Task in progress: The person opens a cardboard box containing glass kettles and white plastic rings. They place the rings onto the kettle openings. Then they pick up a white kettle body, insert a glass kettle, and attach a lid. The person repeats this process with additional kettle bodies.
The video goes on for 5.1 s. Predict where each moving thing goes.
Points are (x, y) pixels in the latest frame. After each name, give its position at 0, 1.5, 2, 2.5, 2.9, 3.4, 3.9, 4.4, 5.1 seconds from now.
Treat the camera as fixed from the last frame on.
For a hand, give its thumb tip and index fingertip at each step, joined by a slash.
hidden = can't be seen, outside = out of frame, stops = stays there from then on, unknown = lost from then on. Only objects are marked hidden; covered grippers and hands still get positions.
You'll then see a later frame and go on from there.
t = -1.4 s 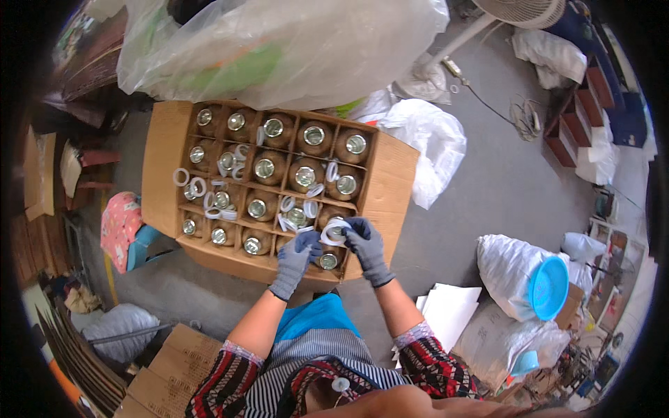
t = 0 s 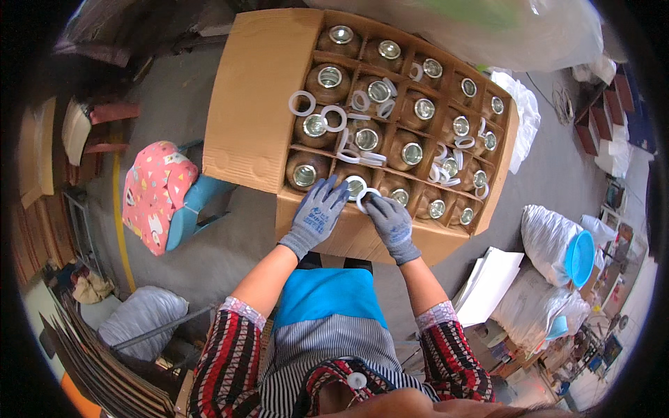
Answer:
white plastic ring: (368, 200) hidden (397, 197) stops
white plastic ring: (373, 157) (375, 157) (411, 152) stops
white plastic ring: (370, 163) (370, 163) (370, 163) (370, 163) (362, 154) (306, 176) stops
white plastic ring: (349, 156) (349, 156) (349, 156) (349, 156) (349, 156) (344, 156) (371, 140) (369, 138) (365, 134)
left hand: (334, 211)/(347, 189) (390, 245)/(389, 220) (395, 243)/(401, 213) (403, 238)/(407, 208) (401, 241)/(403, 223) (318, 209)/(311, 177) (335, 212)/(321, 174) (382, 187)/(374, 156) (386, 194)/(384, 167)
right hand: (374, 213)/(366, 202) (384, 168)/(387, 155) (406, 171)/(410, 156) (402, 173)/(404, 159) (366, 178)/(364, 162) (346, 176)/(342, 159) (374, 159)/(371, 145) (365, 145)/(363, 130) (377, 128)/(379, 112)

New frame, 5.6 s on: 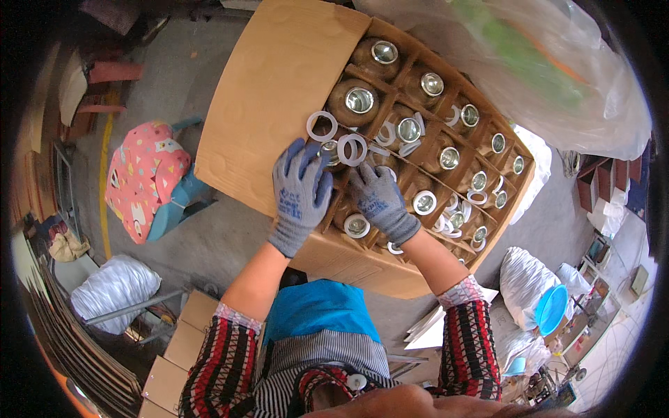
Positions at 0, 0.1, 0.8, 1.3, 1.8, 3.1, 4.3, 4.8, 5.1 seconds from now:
white plastic ring: (352, 149) (352, 149) (358, 102) stops
white plastic ring: (321, 126) (321, 126) (321, 126) (321, 126) (326, 124) (330, 154) stops
left hand: (325, 174)/(325, 154) (320, 159)/(319, 136) (370, 151)/(364, 117) (377, 152)/(367, 115) (300, 168)/(294, 144) (320, 185)/(317, 166) (311, 183)/(323, 158) stops
right hand: (357, 196)/(354, 183) (361, 193)/(358, 181) (372, 101)/(376, 87) (413, 131)/(417, 118) (331, 132)/(335, 114) (342, 165)/(335, 148) (344, 185)/(337, 167) (331, 175)/(328, 160) (338, 185)/(335, 170)

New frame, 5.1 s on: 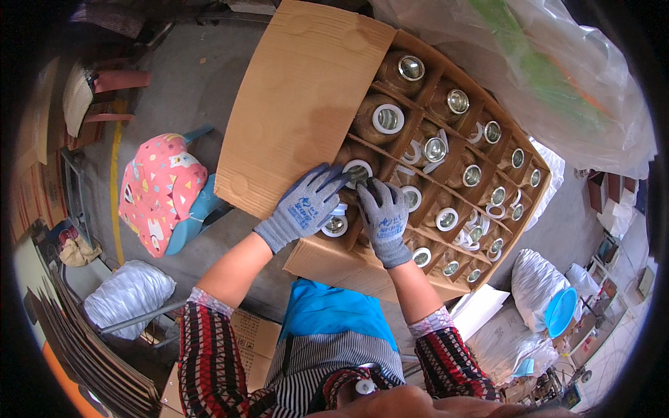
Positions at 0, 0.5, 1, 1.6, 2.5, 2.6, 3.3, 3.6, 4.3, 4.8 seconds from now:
white plastic ring: (405, 170) hidden hidden (392, 141) (409, 68) stops
white plastic ring: (339, 209) (339, 214) (364, 150) (377, 146) (399, 105) (402, 100) (459, 101) stops
left hand: (333, 205)/(345, 178) (338, 211)/(350, 185) (362, 147)/(373, 118) (372, 145)/(381, 126) (385, 99)/(395, 80) (390, 99)/(402, 79) (426, 121)/(443, 97) (440, 138)/(452, 108) (473, 168)/(486, 136) (483, 174)/(488, 142)
right hand: (363, 202)/(361, 187) (390, 163)/(389, 143) (391, 150)/(385, 131) (401, 150)/(395, 143) (426, 104)/(422, 83) (436, 105)/(439, 81) (448, 129)/(452, 108) (475, 141)/(486, 131) (490, 134)/(502, 127) (495, 144)/(506, 128)

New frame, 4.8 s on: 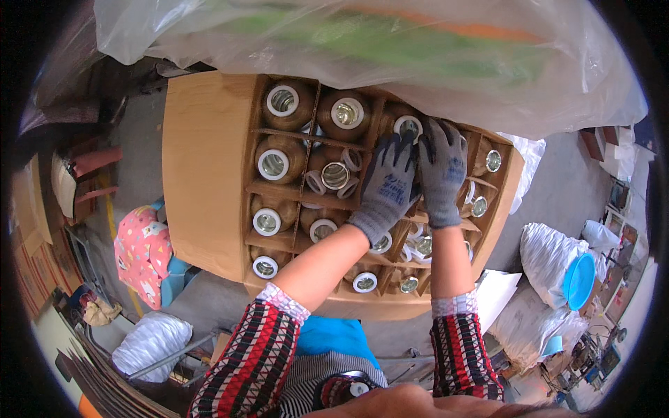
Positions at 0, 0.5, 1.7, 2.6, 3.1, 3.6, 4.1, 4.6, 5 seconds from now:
white plastic ring: (351, 159) (370, 160) (397, 187) stops
white plastic ring: (348, 188) (348, 188) (348, 188) (348, 188) (343, 195) (343, 173) (337, 173) stops
white plastic ring: (315, 182) (315, 182) hidden hidden (292, 247) (336, 218) (318, 191) (337, 170) (287, 240)
left hand: (418, 180)/(413, 143) (310, 181)/(309, 157) (372, 229)/(375, 216) (361, 258)/(375, 239) (297, 254)/(297, 232) (331, 215)/(333, 199) (318, 186)/(324, 170) (327, 161)/(331, 147) (280, 237)/(279, 217)
right hand: (421, 143)/(431, 120) (384, 174)/(389, 157) (407, 205)/(400, 191) (393, 207)/(391, 187) (355, 195)/(359, 183) (358, 169)/(367, 151) (335, 218)/(336, 199) (312, 221)/(307, 209) (375, 280)/(385, 265)

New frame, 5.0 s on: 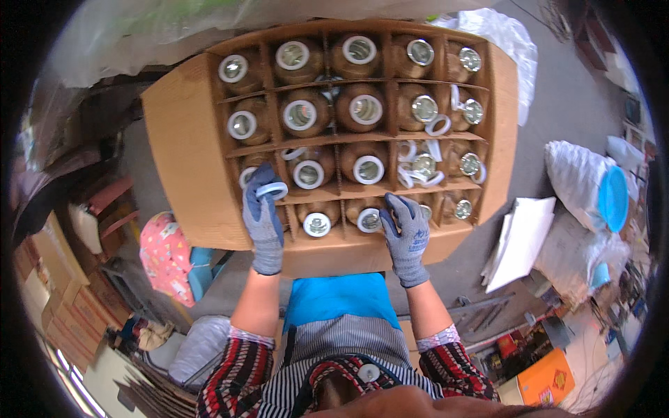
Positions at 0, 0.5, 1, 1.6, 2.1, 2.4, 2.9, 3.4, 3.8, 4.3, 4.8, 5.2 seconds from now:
white plastic ring: (272, 191) (267, 219) (313, 226) (368, 231) (410, 235) (432, 237) (453, 207) (456, 207) (455, 208) (464, 212) stops
white plastic ring: (293, 153) (359, 178) (427, 206) (421, 212) stops
white plastic ring: (479, 172) (479, 172) (479, 172) (479, 172) (479, 172) (479, 172) (479, 172) (478, 162) (478, 153) (466, 164) stops
white plastic ring: (438, 124) (438, 124) (438, 124) (438, 124) (438, 124) (438, 124) (438, 124) (438, 124) (438, 124) (438, 124) (439, 125) (421, 112)
left hand: (266, 191)/(263, 173) (265, 214)/(263, 196) (317, 226)/(320, 205) (396, 242)/(407, 226) (394, 243)/(402, 228) (435, 233)/(438, 224) (439, 229)/(449, 205) (449, 240)/(457, 224) (452, 236)/(457, 224) (460, 228)/(469, 201) (473, 198)/(474, 177) (449, 202)/(450, 169)
right hand: (378, 215)/(383, 195) (275, 159)/(278, 156) (412, 221)/(419, 211) (415, 233)/(418, 218) (426, 240)/(435, 226) (447, 246)/(442, 236) (463, 210)/(467, 206) (476, 182)/(476, 165) (476, 168)/(481, 159) (472, 182)/(473, 170) (453, 139)/(445, 125) (431, 113)/(433, 106)

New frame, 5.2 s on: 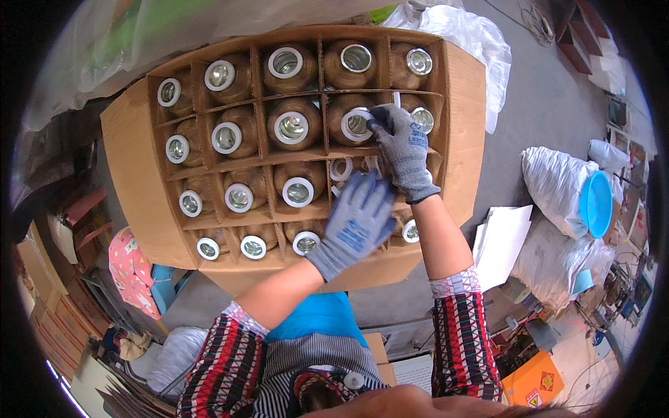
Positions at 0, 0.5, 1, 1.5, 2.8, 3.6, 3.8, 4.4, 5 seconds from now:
white plastic ring: (396, 100) (399, 100) (357, 42) (356, 59) stops
white plastic ring: (341, 168) (341, 168) (341, 168) (341, 168) (424, 118) stops
white plastic ring: (377, 166) (377, 166) (377, 166) (377, 166) (377, 166) (373, 168) (431, 108) (420, 61) (415, 60)
left hand: (393, 222)/(391, 186) (382, 171)/(374, 129) (374, 152)/(366, 109) (327, 84)/(335, 46) (357, 142)/(368, 110) (397, 131)/(422, 123) (349, 138)/(364, 106) (388, 94)/(410, 68) (332, 205)/(333, 184)
right hand: (369, 125)/(373, 116) (398, 102)/(408, 100) (366, 54)/(367, 39) (363, 80)/(355, 66) (424, 133)/(428, 121) (381, 182)/(385, 172) (429, 132)/(437, 119) (430, 95)/(423, 74) (393, 182)/(395, 170)

